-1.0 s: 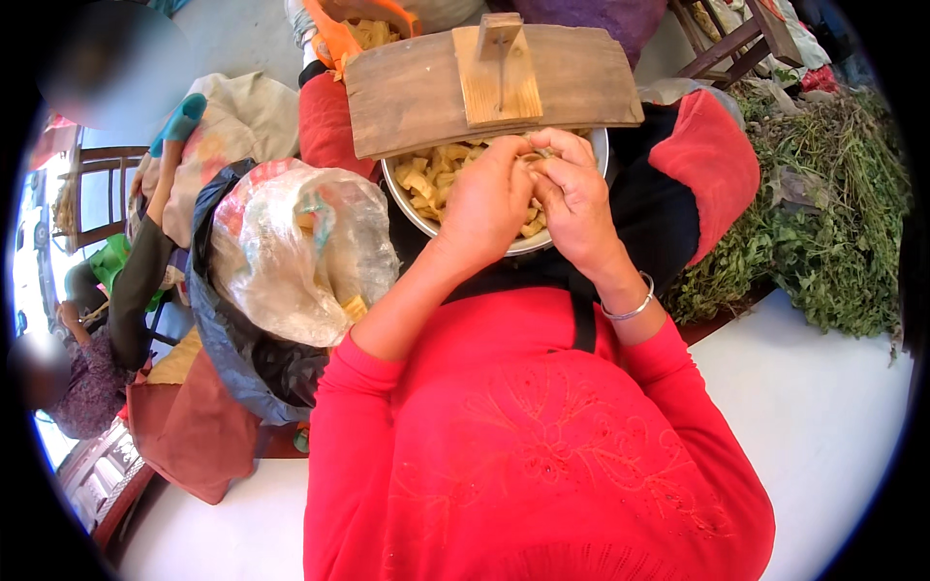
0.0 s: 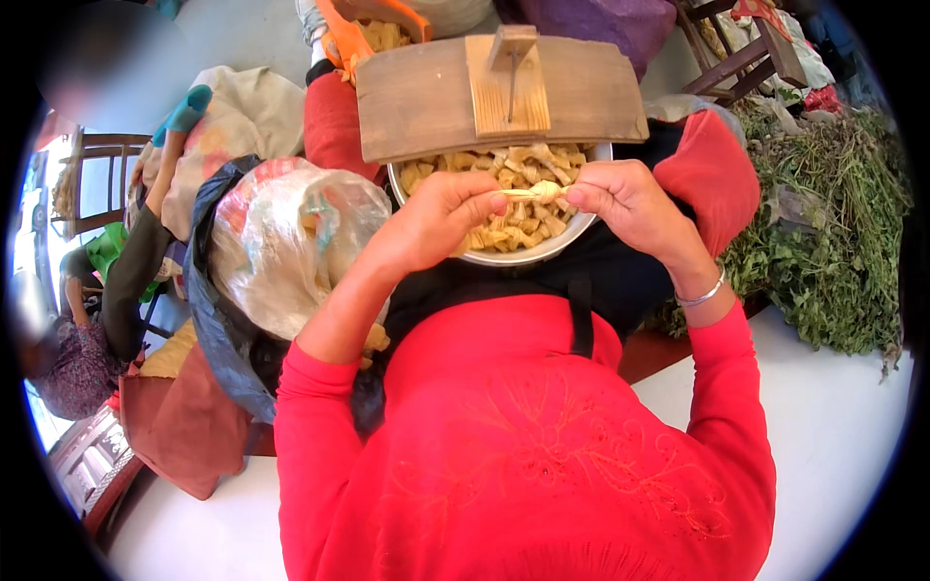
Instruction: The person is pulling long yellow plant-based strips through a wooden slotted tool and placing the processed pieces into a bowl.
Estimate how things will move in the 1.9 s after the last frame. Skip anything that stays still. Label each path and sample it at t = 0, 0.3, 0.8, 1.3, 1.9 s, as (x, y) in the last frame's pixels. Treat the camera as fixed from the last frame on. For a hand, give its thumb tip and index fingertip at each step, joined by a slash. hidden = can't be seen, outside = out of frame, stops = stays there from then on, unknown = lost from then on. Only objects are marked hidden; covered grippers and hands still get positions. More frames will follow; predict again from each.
long yellow tofu-skin strip: (519, 193) (498, 105) (478, 111) (510, 176) (534, 153)
small knotted yellow piece: (548, 190) (552, 105) (544, 138) hidden hidden
left hand: (502, 192)/(500, 204) (472, 101)/(485, 107) (461, 105)/(453, 106) (510, 126)/(504, 154) (535, 185)/(540, 179)
right hand: (568, 188)/(585, 197) (569, 111)/(594, 128) (570, 128)/(581, 120) (535, 185)/(545, 197) (531, 154)/(528, 135)

